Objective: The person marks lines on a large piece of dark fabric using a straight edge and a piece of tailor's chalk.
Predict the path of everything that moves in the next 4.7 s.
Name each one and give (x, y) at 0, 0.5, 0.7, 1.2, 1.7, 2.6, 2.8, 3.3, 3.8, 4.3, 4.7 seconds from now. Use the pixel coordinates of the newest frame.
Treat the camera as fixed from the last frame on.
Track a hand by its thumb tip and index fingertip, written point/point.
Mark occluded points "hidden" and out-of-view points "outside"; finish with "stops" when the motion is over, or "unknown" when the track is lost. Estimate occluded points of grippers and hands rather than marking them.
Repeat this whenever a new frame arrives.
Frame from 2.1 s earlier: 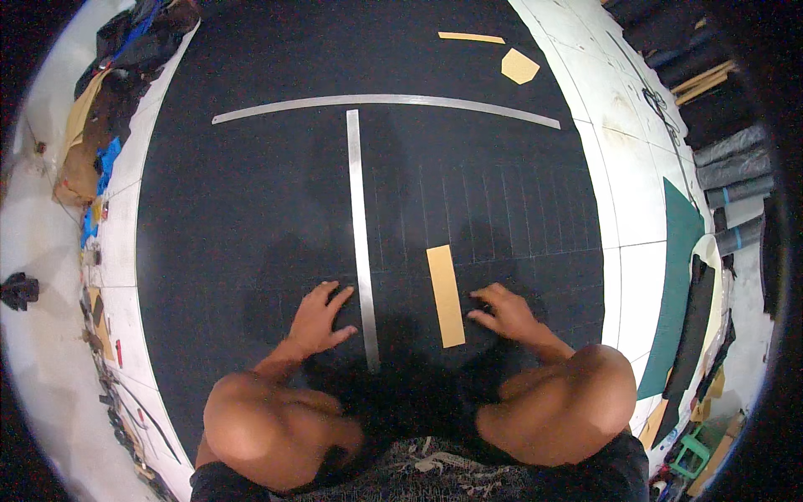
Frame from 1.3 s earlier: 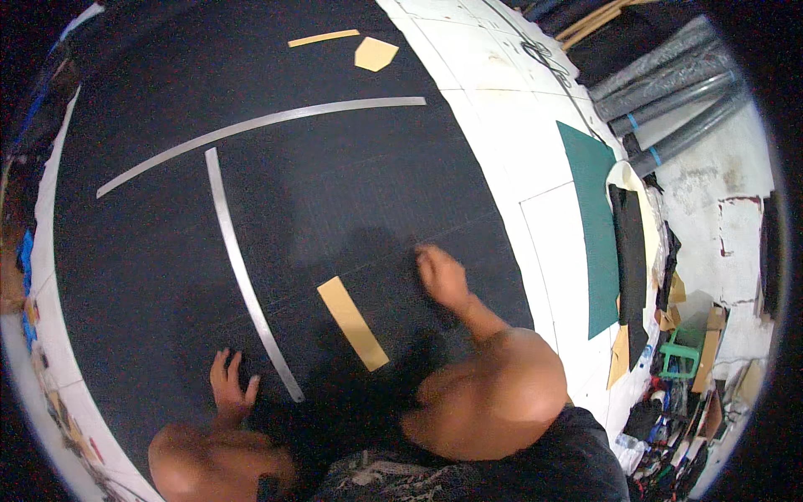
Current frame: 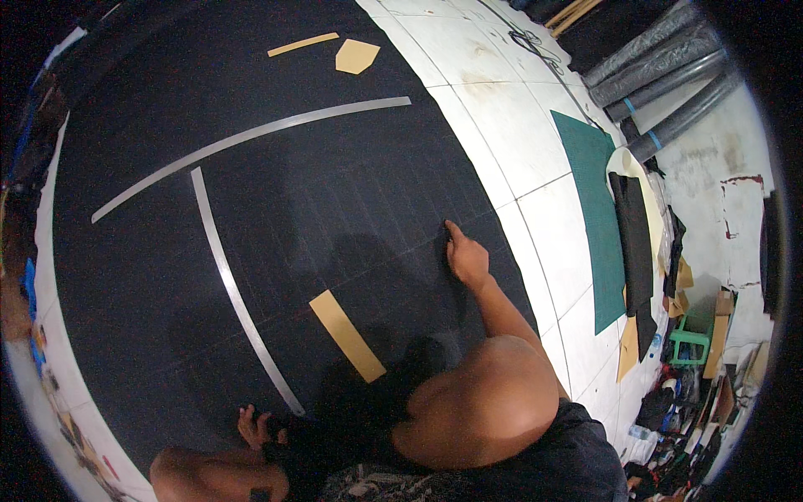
wide tan cardboard template strip: (348, 338) (348, 338) (348, 338) (348, 338) (348, 338) (348, 338) (348, 338) (348, 338) (348, 338) (365, 333) (384, 312)
left hand: (281, 427)/(264, 414) (288, 428)/(272, 414) (290, 427)/(271, 412) (283, 427)/(267, 414) (293, 427)/(276, 412) (294, 427)/(276, 414) (294, 428)/(277, 413) (295, 432)/(278, 414) (302, 428)/(286, 409) (303, 421)/(285, 404) (294, 429)/(279, 412)
right hand: (448, 244)/(449, 220) (433, 261)/(431, 235) (427, 264)/(424, 239) (402, 271)/(395, 247) (393, 280)/(382, 255) (354, 299)/(338, 272) (344, 302)/(326, 276) (324, 308)/(300, 286) (315, 313)/(298, 292) (379, 311)/(377, 272) (398, 276)/(406, 253)

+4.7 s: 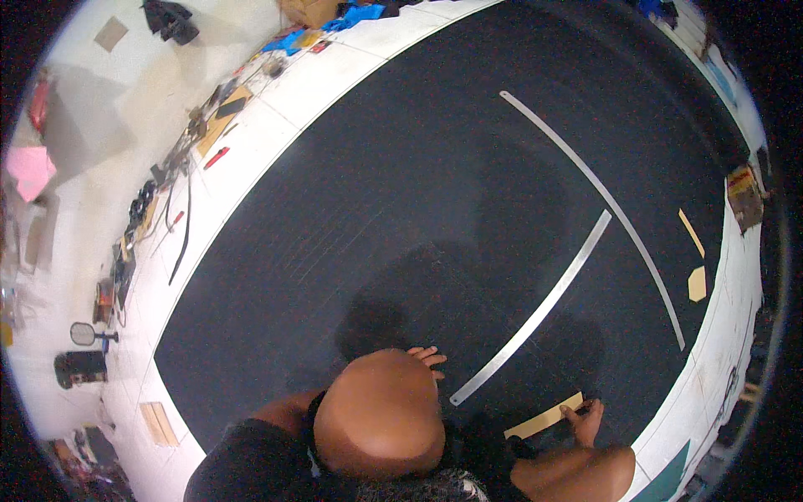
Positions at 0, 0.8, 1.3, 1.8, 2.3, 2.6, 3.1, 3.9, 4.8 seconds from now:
wide tan cardboard template strip: (546, 418) (562, 249) (276, 262) (202, 317) (209, 305) (210, 300) (211, 298) stops
left hand: (427, 398)/(440, 379) (589, 288)/(588, 258) (290, 264)/(282, 253) (234, 324)/(227, 324) (243, 323)/(233, 319) (246, 321)/(234, 314) (246, 324)/(234, 314) (234, 329)/(231, 316) (240, 325)/(232, 314)
right hand: (565, 409)/(585, 406) (609, 210)/(615, 212) (576, 225)/(573, 205) (556, 231)/(554, 217) (556, 229)/(557, 217) (558, 223)/(558, 213) (559, 231)/(557, 217) (562, 230)/(562, 218) (565, 234)/(564, 216)

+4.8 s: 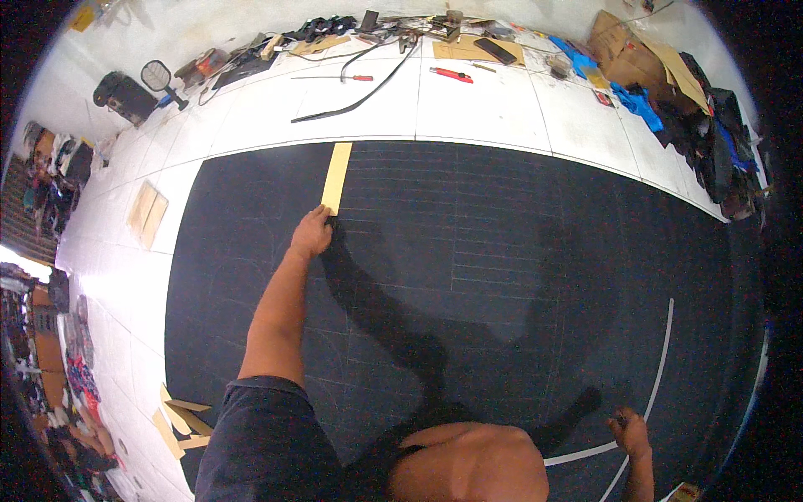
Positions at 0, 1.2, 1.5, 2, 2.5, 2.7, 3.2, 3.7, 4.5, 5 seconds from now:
wide tan cardboard template strip: (335, 179) (298, 184) (297, 183) (291, 186) (327, 211) (402, 260) (403, 245) (402, 236) stops
left hand: (326, 227)/(326, 209) (303, 222)/(287, 214) (304, 220)/(289, 212) (300, 222)/(284, 213) (354, 267)/(342, 250) (403, 314)/(400, 293) (413, 300)/(406, 276) (451, 291)/(452, 272) (427, 260)/(432, 243) (443, 259)/(445, 245)
right hand: (610, 426)/(620, 415) (610, 428)/(615, 420) (610, 426)/(616, 418) (601, 430)/(611, 424) (621, 422)/(627, 419) (620, 450)/(627, 448) (568, 484)/(573, 482) outside (557, 445)/(567, 439) (528, 441)/(552, 428)

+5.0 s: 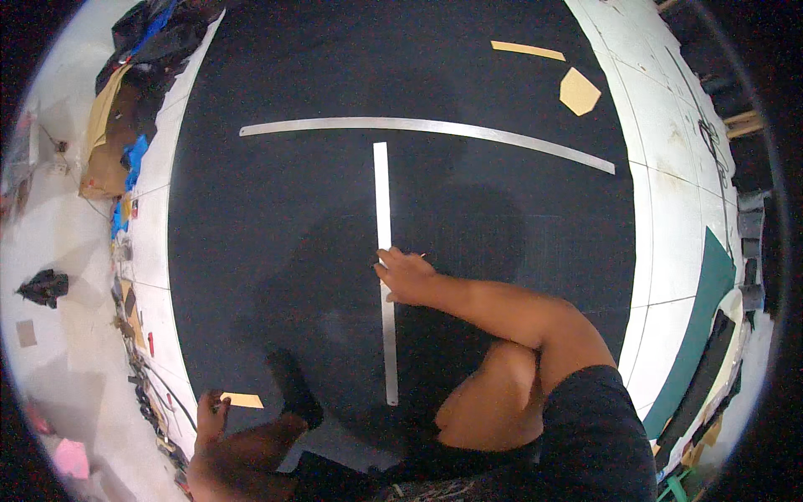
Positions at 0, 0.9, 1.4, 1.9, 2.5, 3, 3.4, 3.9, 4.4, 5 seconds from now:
narrow tan cardboard template strip: (528, 50) (528, 50) (528, 50) (528, 50) (528, 50) (525, 54) (514, 47) (436, 163) (330, 240) (404, 255)
thin marking pencil: (420, 257) hidden hidden hidden (555, 211) (550, 219) (550, 212) (558, 204) (568, 196) hidden
left hand: (221, 405)/(216, 399) (283, 411)/(265, 407) (258, 408)/(241, 400) (233, 281)/(226, 259) (460, 111)/(452, 94) (489, 65)/(481, 45) (478, 67)/(470, 65) (378, 216)/(368, 215) (299, 296)/(292, 292) (392, 295)/(389, 286)
right hand: (385, 299)/(373, 267) (397, 272)/(391, 246) (386, 267)/(388, 249) (519, 178)/(536, 168) (509, 185)/(530, 176) (503, 190)/(522, 181) (503, 182)/(522, 174) (517, 174)/(534, 169) (526, 164)/(544, 160) (410, 236)/(408, 230)

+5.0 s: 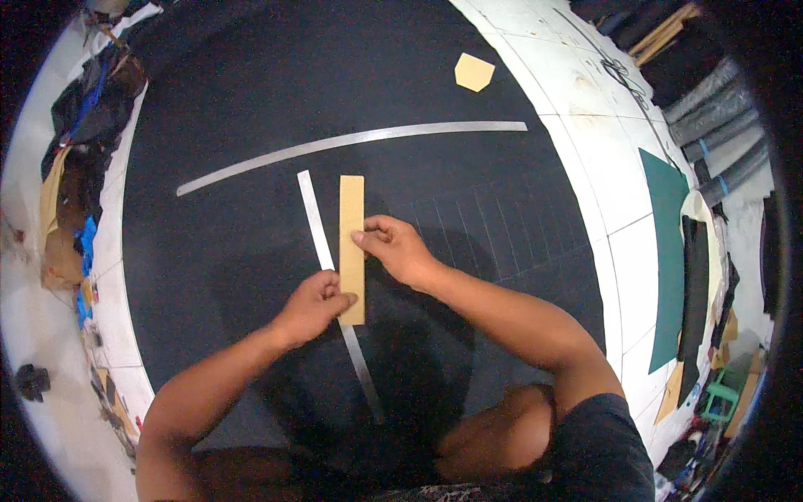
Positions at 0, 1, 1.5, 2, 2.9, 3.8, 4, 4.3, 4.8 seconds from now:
narrow tan cardboard template strip: (351, 250) (459, 311) (377, 328) (361, 282) (353, 279) (379, 369) stops
shorter steel ruler: (339, 307) (345, 296) (342, 297) (350, 295) hidden hidden (348, 297) hidden hidden
thin marking pencil: hidden hidden hidden (374, 257) (365, 254) (398, 356) stops
left hand: (354, 298)/(350, 292) (337, 277)/(320, 222) (337, 290)/(322, 225) (343, 297)/(327, 226) unknown
right hand: (354, 236)/(353, 234) (453, 289)/(458, 277) (384, 303)/(392, 296) (364, 259)/(374, 249) (357, 256)/(365, 244) (385, 354)/(392, 342) stops

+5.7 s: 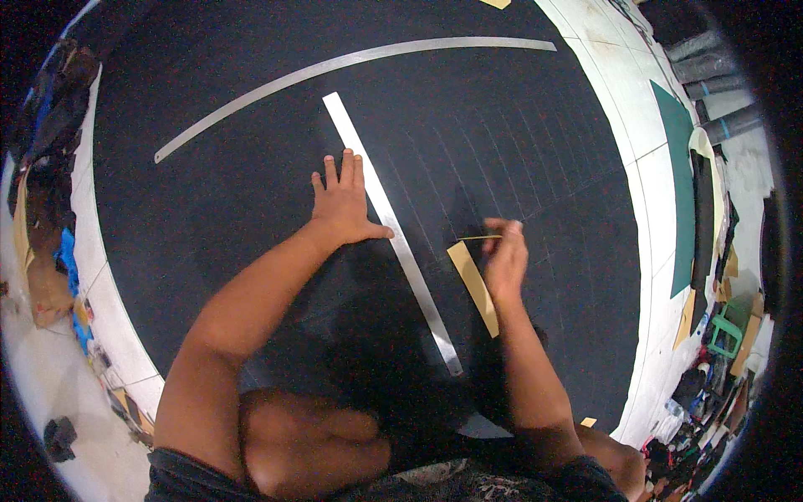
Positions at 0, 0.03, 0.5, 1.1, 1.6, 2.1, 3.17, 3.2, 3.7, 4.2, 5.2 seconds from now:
narrow tan cardboard template strip: (476, 289) (476, 289) (476, 289) (476, 289) (476, 289) hidden (431, 243) (427, 237) (404, 216) (404, 215) (442, 315)
thin marking pencil: (483, 237) (476, 231) (393, 154) (432, 244) (440, 269) (399, 179) (435, 201) (431, 193) (407, 176) (407, 177) (453, 288)
right hand: (514, 222)/(489, 225) (503, 214)/(477, 220) (391, 155)/(393, 151) (425, 248)/(424, 242) (436, 273)/(435, 267) (410, 182)/(406, 177) (424, 203)/(431, 194) (419, 196)/(427, 188) (393, 177)/(402, 173) (394, 178)/(403, 171) (438, 286)/(445, 276)

